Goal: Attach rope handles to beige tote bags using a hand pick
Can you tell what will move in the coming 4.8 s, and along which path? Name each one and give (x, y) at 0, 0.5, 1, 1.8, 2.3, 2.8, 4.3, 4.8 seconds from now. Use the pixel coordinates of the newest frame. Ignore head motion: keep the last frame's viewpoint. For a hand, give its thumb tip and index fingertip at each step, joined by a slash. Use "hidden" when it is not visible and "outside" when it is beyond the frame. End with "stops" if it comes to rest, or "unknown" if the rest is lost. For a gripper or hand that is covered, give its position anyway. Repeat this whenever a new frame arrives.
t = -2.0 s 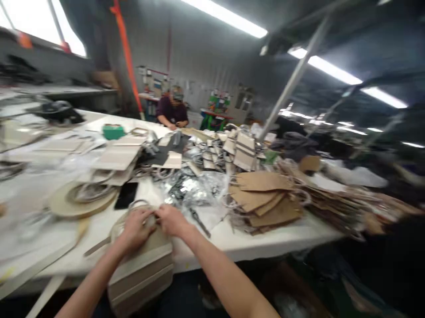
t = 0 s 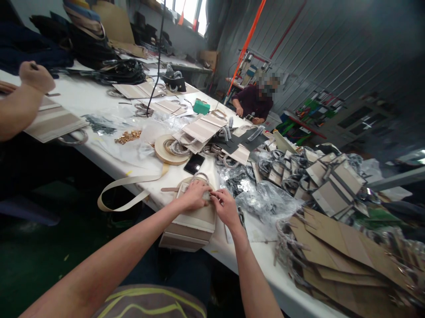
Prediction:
dark metal hand pick: (242, 220) (242, 220) (242, 220) (250, 229) (263, 237) (229, 199) (219, 197) (221, 199)
right hand: (213, 197)/(210, 195) (213, 200)/(209, 194) (213, 200)/(208, 194) (245, 217)/(247, 216) (264, 218)/(259, 219) (234, 182)/(224, 191) (221, 180)/(219, 197) (231, 174)/(230, 192)

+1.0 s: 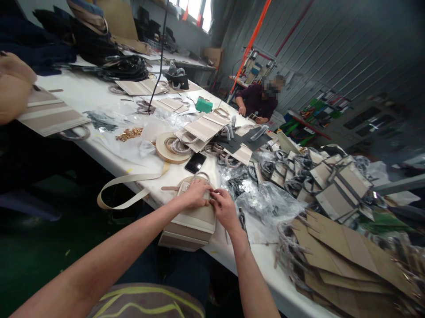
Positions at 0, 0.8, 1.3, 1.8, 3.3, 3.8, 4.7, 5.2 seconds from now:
dark metal hand pick: (243, 224) (250, 230) (264, 240) (230, 200) (220, 198) (221, 200) (220, 198) (221, 195)
right hand: (213, 200)/(208, 194) (246, 219)/(248, 217) (265, 220)/(260, 221) (235, 183)/(225, 192) (222, 181)/(220, 197) (232, 175)/(231, 193) (223, 181)/(218, 198) (230, 172)/(228, 191)

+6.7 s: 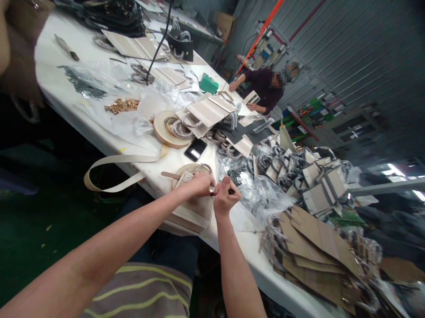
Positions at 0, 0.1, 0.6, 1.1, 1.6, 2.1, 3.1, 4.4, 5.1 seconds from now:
dark metal hand pick: (222, 193) (224, 192) (226, 190) (201, 174) (195, 176) (192, 175) (197, 171) (188, 172) (187, 175)
beige tote bag panel with metal plates: (191, 208) (191, 207) (188, 203) (185, 205) (181, 207) stops
left hand: (207, 191)/(213, 190) (206, 190)/(214, 186) (185, 172)/(185, 168) (185, 175)/(185, 175) (185, 178)/(181, 179) (184, 178)/(178, 178) (182, 179)/(177, 180) (183, 178)/(184, 174) (182, 179)/(185, 175)
right hand: (227, 177)/(221, 192) (239, 176)/(230, 192) (243, 168)/(231, 188) (214, 155)/(204, 175) (207, 157)/(197, 174) (206, 154)/(197, 173) (214, 143)/(210, 164) (204, 151)/(195, 170) (197, 152)/(192, 172)

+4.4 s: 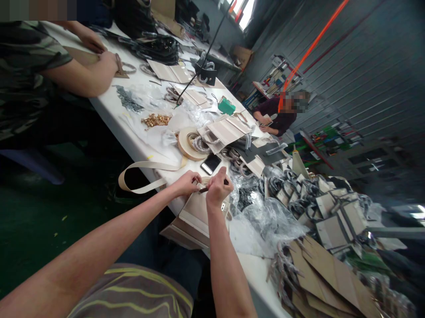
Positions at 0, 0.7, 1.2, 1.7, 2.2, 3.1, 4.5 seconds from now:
dark metal hand pick: (212, 185) (211, 188) (221, 191) (263, 252) (255, 235) (253, 253) (253, 253)
beige tote bag panel with metal plates: (195, 219) (194, 219) (199, 219) (213, 218) (216, 221) (216, 218) (213, 227)
long beige tape strip: (123, 173) (123, 173) (123, 173) (123, 173) (123, 173) (123, 173) (151, 174)
left hand: (199, 190)/(201, 186) (199, 190)/(202, 187) (200, 190)/(201, 185) (203, 189)/(203, 184) (204, 190)/(202, 184) (201, 189)/(201, 183) (161, 180)/(147, 189)
right hand: (226, 168)/(216, 184) (220, 169)/(212, 185) (239, 165)/(232, 184) (264, 221)/(264, 239) (248, 226)/(249, 234) (227, 204)/(224, 197) (204, 213)/(202, 206)

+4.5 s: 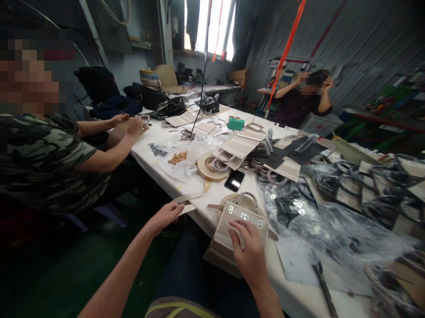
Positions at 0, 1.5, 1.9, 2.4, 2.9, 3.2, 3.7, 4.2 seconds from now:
beige tote bag panel with metal plates: (234, 238) (242, 234) stops
long beige tape strip: (183, 203) (193, 207) (194, 208) (190, 209) (189, 192) (191, 185) (190, 185) (189, 189)
left hand: (188, 205)/(181, 216) (236, 234)/(235, 212) (245, 235)/(246, 243) (241, 236)/(230, 250) (245, 216)/(234, 224) (241, 209)/(235, 213) (240, 210)/(233, 211) (237, 211)/(230, 215)
right hand: (233, 231)/(230, 224) (241, 233)/(244, 213) (241, 235)/(241, 216) (252, 234)/(249, 238) (257, 222)/(260, 213) (253, 215)/(260, 204) (250, 216)/(252, 209) (243, 214)/(243, 211)

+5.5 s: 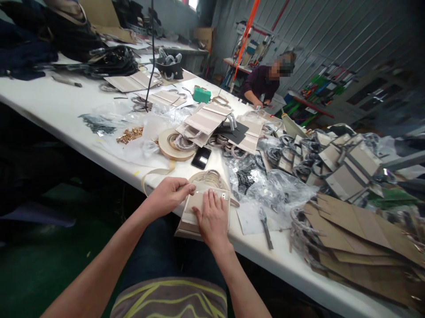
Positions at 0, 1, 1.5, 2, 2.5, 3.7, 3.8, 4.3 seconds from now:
long beige tape strip: (145, 182) (154, 196) (155, 199) (164, 198) (167, 201) (162, 201) (165, 201) (168, 194)
left hand: (195, 188)/(187, 200) (199, 205)/(193, 218) (200, 204)/(195, 216) (199, 209)/(198, 224) (206, 215)/(199, 225) (210, 203)/(204, 215) (203, 203)/(200, 217) (201, 199)/(200, 212)
right hand: (195, 208)/(203, 193) (199, 214)/(205, 199) (207, 202)/(205, 201) (205, 190)/(203, 194) (211, 189)/(208, 192) (217, 192)/(216, 196) (211, 189)/(210, 194) (203, 185)/(201, 189)

